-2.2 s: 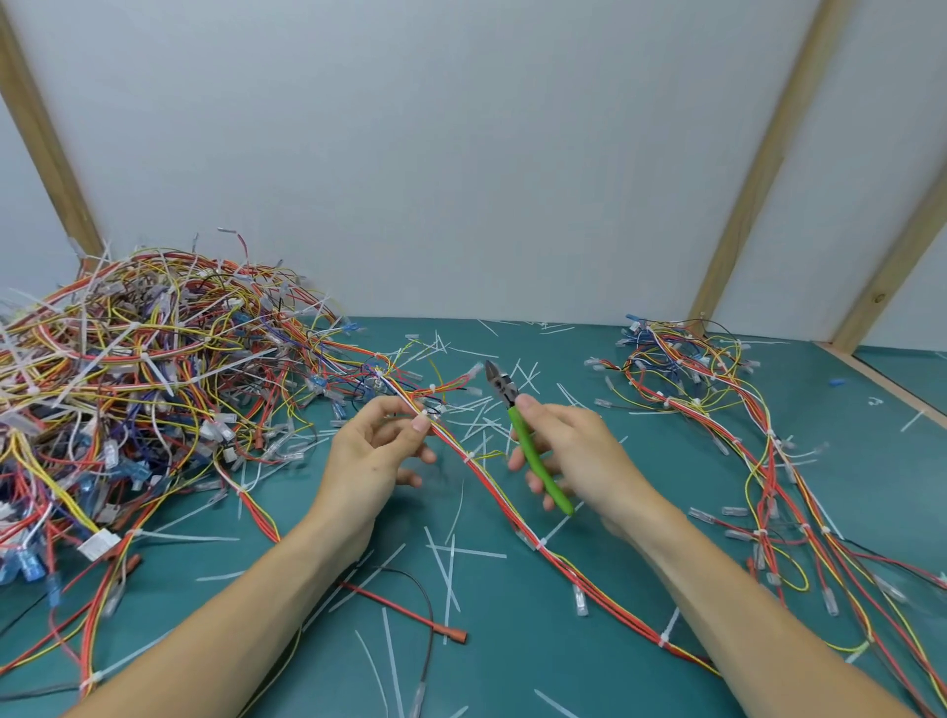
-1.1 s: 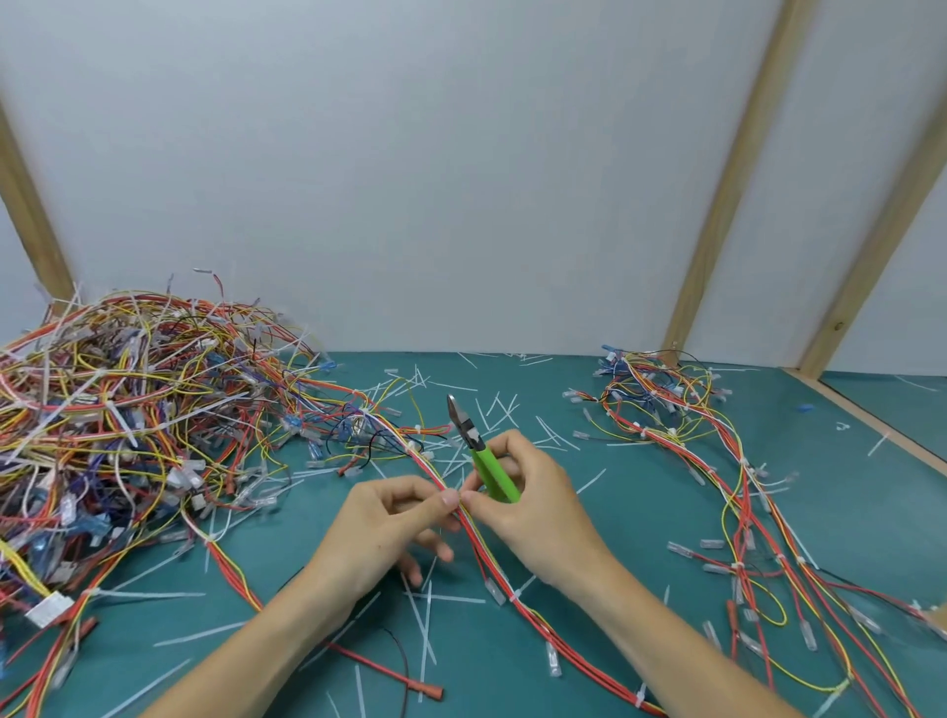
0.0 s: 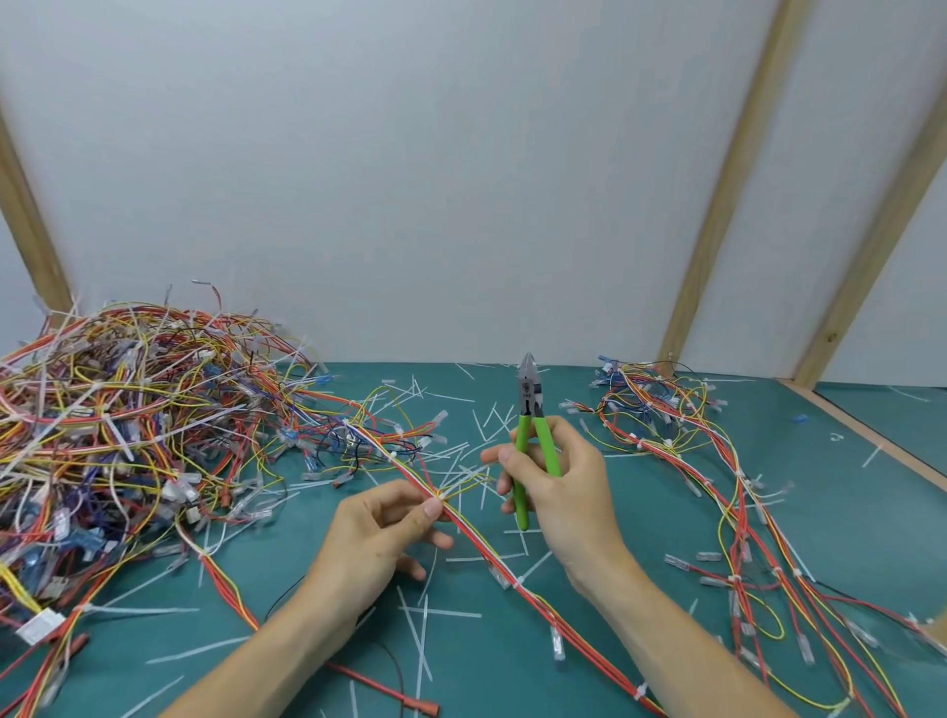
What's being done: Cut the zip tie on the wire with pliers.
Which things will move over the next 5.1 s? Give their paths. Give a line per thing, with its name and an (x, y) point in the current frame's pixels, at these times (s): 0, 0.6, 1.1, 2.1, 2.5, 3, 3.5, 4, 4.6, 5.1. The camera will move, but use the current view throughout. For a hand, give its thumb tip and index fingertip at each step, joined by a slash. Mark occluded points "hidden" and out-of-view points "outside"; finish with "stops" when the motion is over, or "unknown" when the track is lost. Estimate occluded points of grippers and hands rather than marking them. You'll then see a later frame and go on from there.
green-handled cutting pliers: (533, 434) (492, 495) (476, 515) (485, 523) (482, 514) (481, 516) (501, 501) (501, 518) (489, 527) (495, 494)
red and yellow zip-tied wire harness: (473, 536) (466, 529) (439, 515) (444, 524) (446, 524) (448, 529) (439, 513) (431, 514) (437, 516) (447, 493)
left hand: (441, 504)/(441, 513) (427, 493)/(429, 502) (404, 472)/(406, 476) (416, 479)/(416, 488) (417, 481)/(417, 492) (414, 483)/(417, 494) (402, 471)/(401, 473) (388, 460)/(390, 463) (419, 491)/(408, 494) (462, 521)/(456, 531)
right hand: (501, 450)/(517, 448) (483, 457)/(481, 496) (468, 493)/(465, 521) (474, 497)/(471, 526) (470, 494)/(486, 538) (468, 491)/(486, 539) (489, 468)/(493, 513) (482, 569)/(496, 542) (470, 584)/(484, 544) (467, 537)/(482, 500)

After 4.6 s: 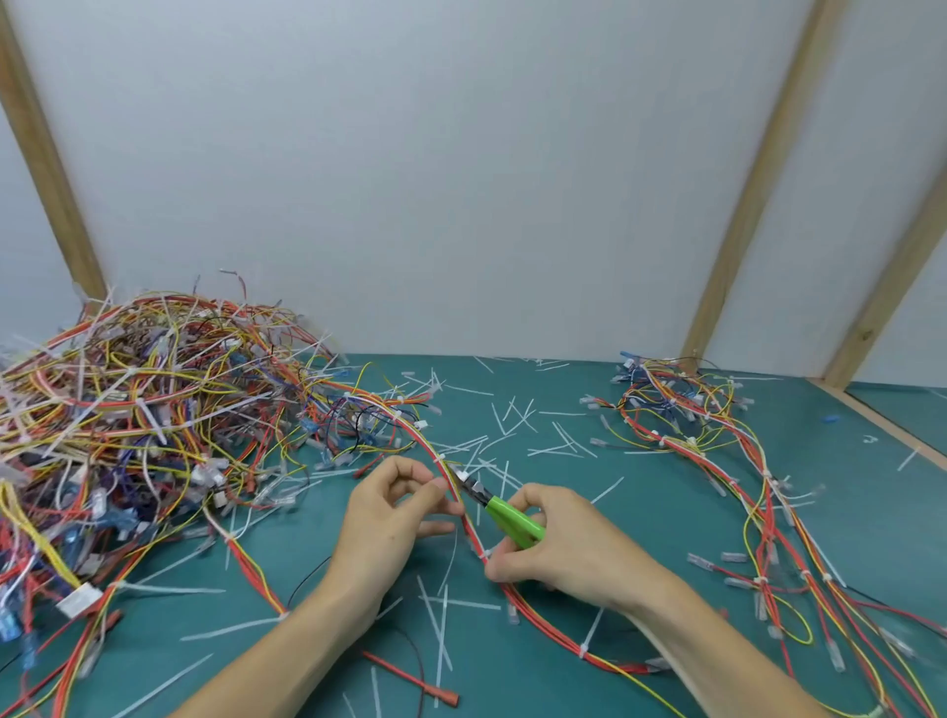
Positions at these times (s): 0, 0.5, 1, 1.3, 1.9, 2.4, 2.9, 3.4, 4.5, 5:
green-handled cutting pliers: (511, 518) (517, 486) (517, 478) (512, 482) (499, 504) (511, 482) (508, 512) (505, 515) (503, 522) (500, 524)
red and yellow zip-tied wire harness: (459, 506) (468, 484) (466, 464) (470, 465) (439, 452) (420, 451) (417, 443) (425, 444) (428, 451) (428, 454)
left hand: (440, 481)/(430, 484) (483, 512)/(477, 522) (450, 479)/(453, 485) (471, 495)/(468, 505) (462, 493)/(465, 497) (436, 477)/(436, 481) (430, 468)/(432, 467) (435, 468)/(433, 466) (446, 480)/(440, 482) (444, 483)/(441, 486)
right hand: (491, 574)/(505, 535) (488, 528)/(504, 491) (485, 491)/(497, 483) (486, 520)/(495, 494) (478, 513)/(482, 483) (486, 479)/(498, 496) (500, 492)/(501, 519) (495, 494)/(494, 524) (490, 484)/(502, 529) (489, 486)/(504, 529)

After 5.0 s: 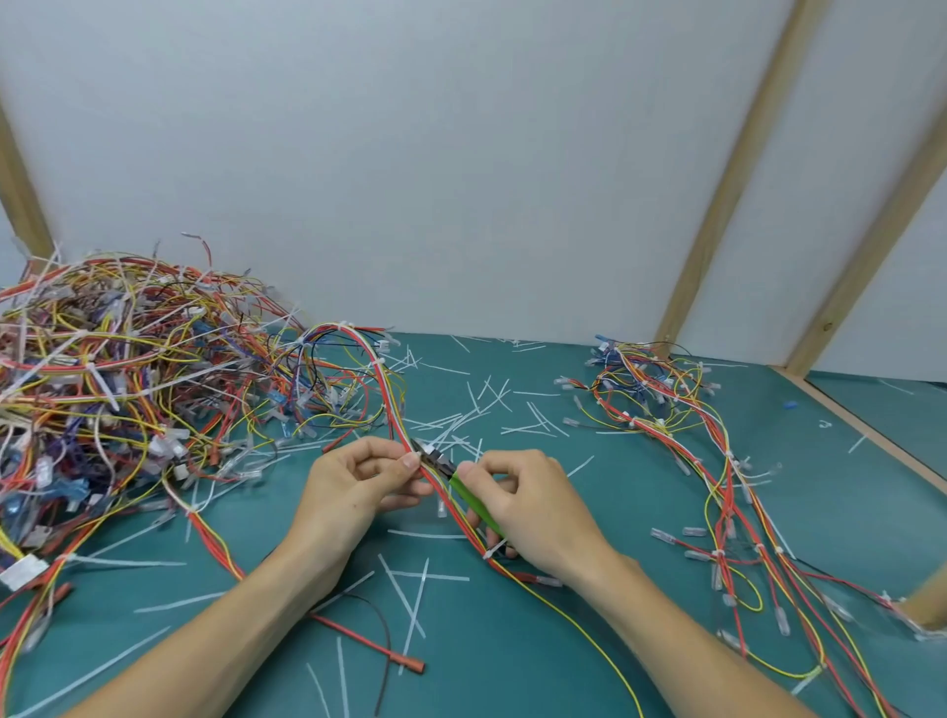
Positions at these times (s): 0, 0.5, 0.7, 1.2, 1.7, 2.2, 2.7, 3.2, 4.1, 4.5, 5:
green-handled cutting pliers: (471, 499) (470, 500) (469, 498) (466, 492) (458, 481) (458, 479) (516, 424) (480, 475) (489, 459) (493, 455) (516, 429)
red and yellow zip-tied wire harness: (400, 429) (399, 431) (399, 430) (400, 428) (397, 426) (397, 426) (388, 423) (363, 410) (424, 429) (418, 422) (426, 419)
left hand: (416, 458)/(412, 461) (415, 459)/(411, 462) (415, 460)/(411, 464) (415, 457)/(413, 460) (412, 457)/(410, 461) (413, 459)/(411, 462) (404, 447)/(398, 452) (370, 428)/(370, 428) (459, 482)/(441, 498) (450, 480)/(448, 484) (447, 479)/(456, 461)
right hand: (460, 461)/(475, 504) (461, 461)/(477, 504) (460, 462)/(477, 508) (462, 460)/(474, 506) (457, 457)/(472, 496) (458, 458)/(477, 497) (482, 425)/(498, 427) (449, 505)/(468, 489) (454, 481)/(467, 480) (468, 475)/(470, 475) (483, 449)/(488, 442)

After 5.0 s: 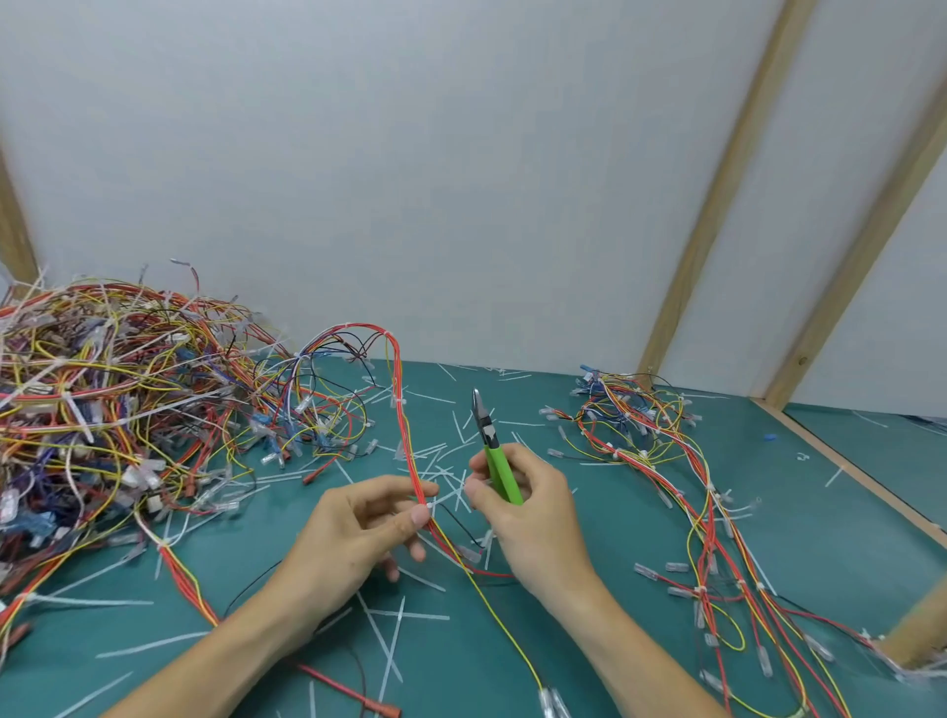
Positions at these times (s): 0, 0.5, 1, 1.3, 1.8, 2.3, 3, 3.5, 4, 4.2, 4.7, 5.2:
green-handled cutting pliers: (499, 462) (502, 461) (500, 465) (482, 511) (485, 551) (478, 551) (476, 546) (471, 549) (466, 545) (464, 541) (459, 532) (459, 529)
red and yellow zip-tied wire harness: (408, 452) (402, 461) (379, 455) (379, 454) (380, 450) (384, 455) stops
left hand: (428, 514)/(438, 494) (437, 515)/(430, 514) (410, 494)/(402, 504) (408, 491)/(400, 494) (407, 492)/(395, 483) (408, 493)/(397, 481) (412, 497)/(402, 486) (412, 499)/(394, 479) stops
right hand: (465, 482)/(470, 475) (469, 482)/(472, 473) (471, 459)/(469, 475) (471, 478)/(471, 512) (471, 501)/(466, 547) (462, 507)/(461, 544) (459, 505)/(463, 544) (455, 507)/(466, 554) stops

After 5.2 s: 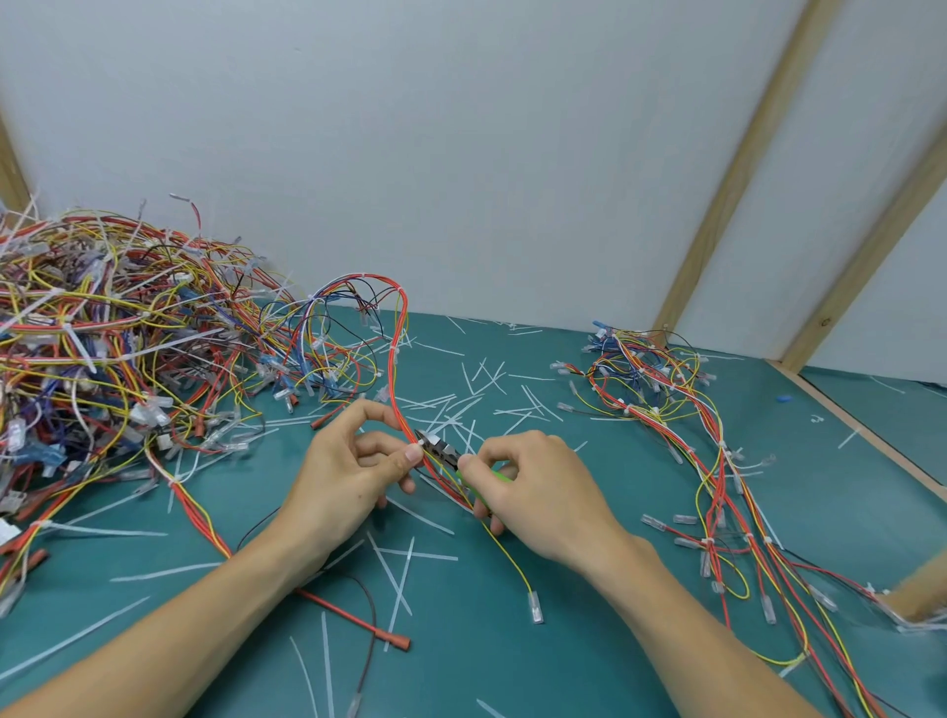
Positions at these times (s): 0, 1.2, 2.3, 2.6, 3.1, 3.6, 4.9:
green-handled cutting pliers: (469, 474) (473, 469) (476, 460) (511, 441) (536, 424) (523, 448) (559, 455)
red and yellow zip-tied wire harness: (394, 403) (392, 397) (393, 401) (385, 395) (380, 394) (400, 401) (348, 378)
left hand: (420, 448)/(401, 430) (421, 450)/(403, 430) (420, 445)/(403, 426) (408, 430)/(393, 413) (393, 420)/(404, 410) (427, 444)/(424, 444) (357, 384)/(377, 376)
right hand: (465, 454)/(479, 494) (466, 454)/(481, 490) (474, 445)/(480, 487) (510, 405)/(499, 439) (518, 419)/(533, 426) (493, 433)/(511, 422) (543, 436)/(519, 388)

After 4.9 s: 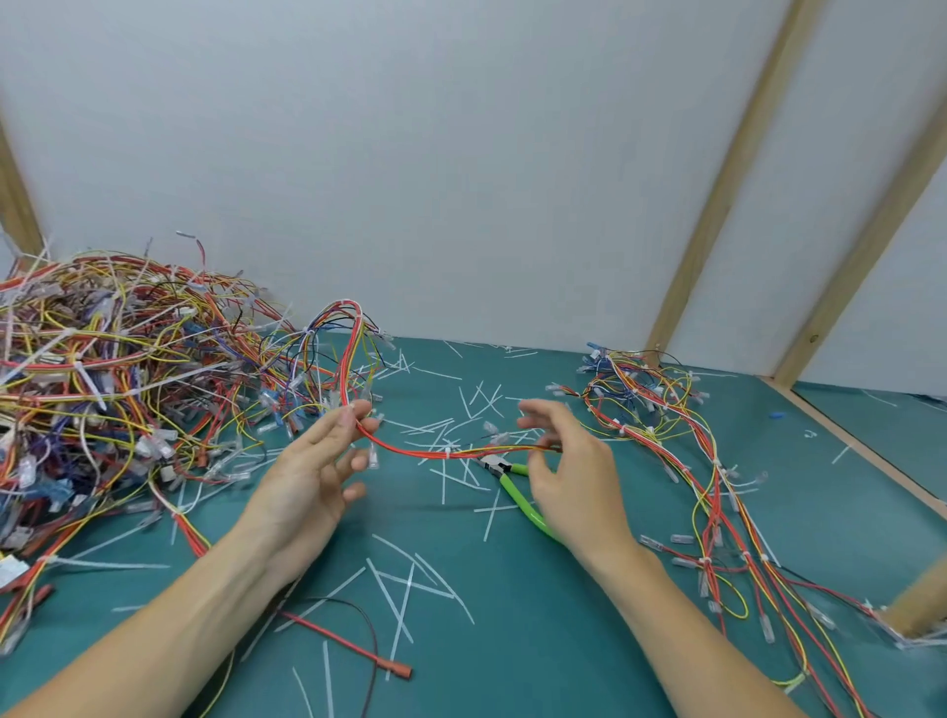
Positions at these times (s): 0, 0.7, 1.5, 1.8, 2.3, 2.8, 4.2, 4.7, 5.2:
red and yellow zip-tied wire harness: (348, 407) (396, 436) (472, 438) (443, 471) (432, 488) (442, 480) (496, 465) (486, 497) (499, 492)
left hand: (356, 413)/(376, 404) (413, 447)/(419, 436) (407, 439)/(402, 515) (396, 420)/(409, 460) (425, 463)/(413, 480) (442, 467)/(429, 481) (406, 454)/(411, 455) (422, 461)/(423, 469) (397, 435)/(391, 442)
right hand: (540, 459)/(514, 412) (489, 449)/(466, 433) (476, 444)/(456, 462) (451, 483)/(460, 511) (428, 492)/(458, 505) (433, 484)/(445, 490) (500, 462)/(494, 450) (444, 478)/(442, 489) (478, 443)/(477, 478)

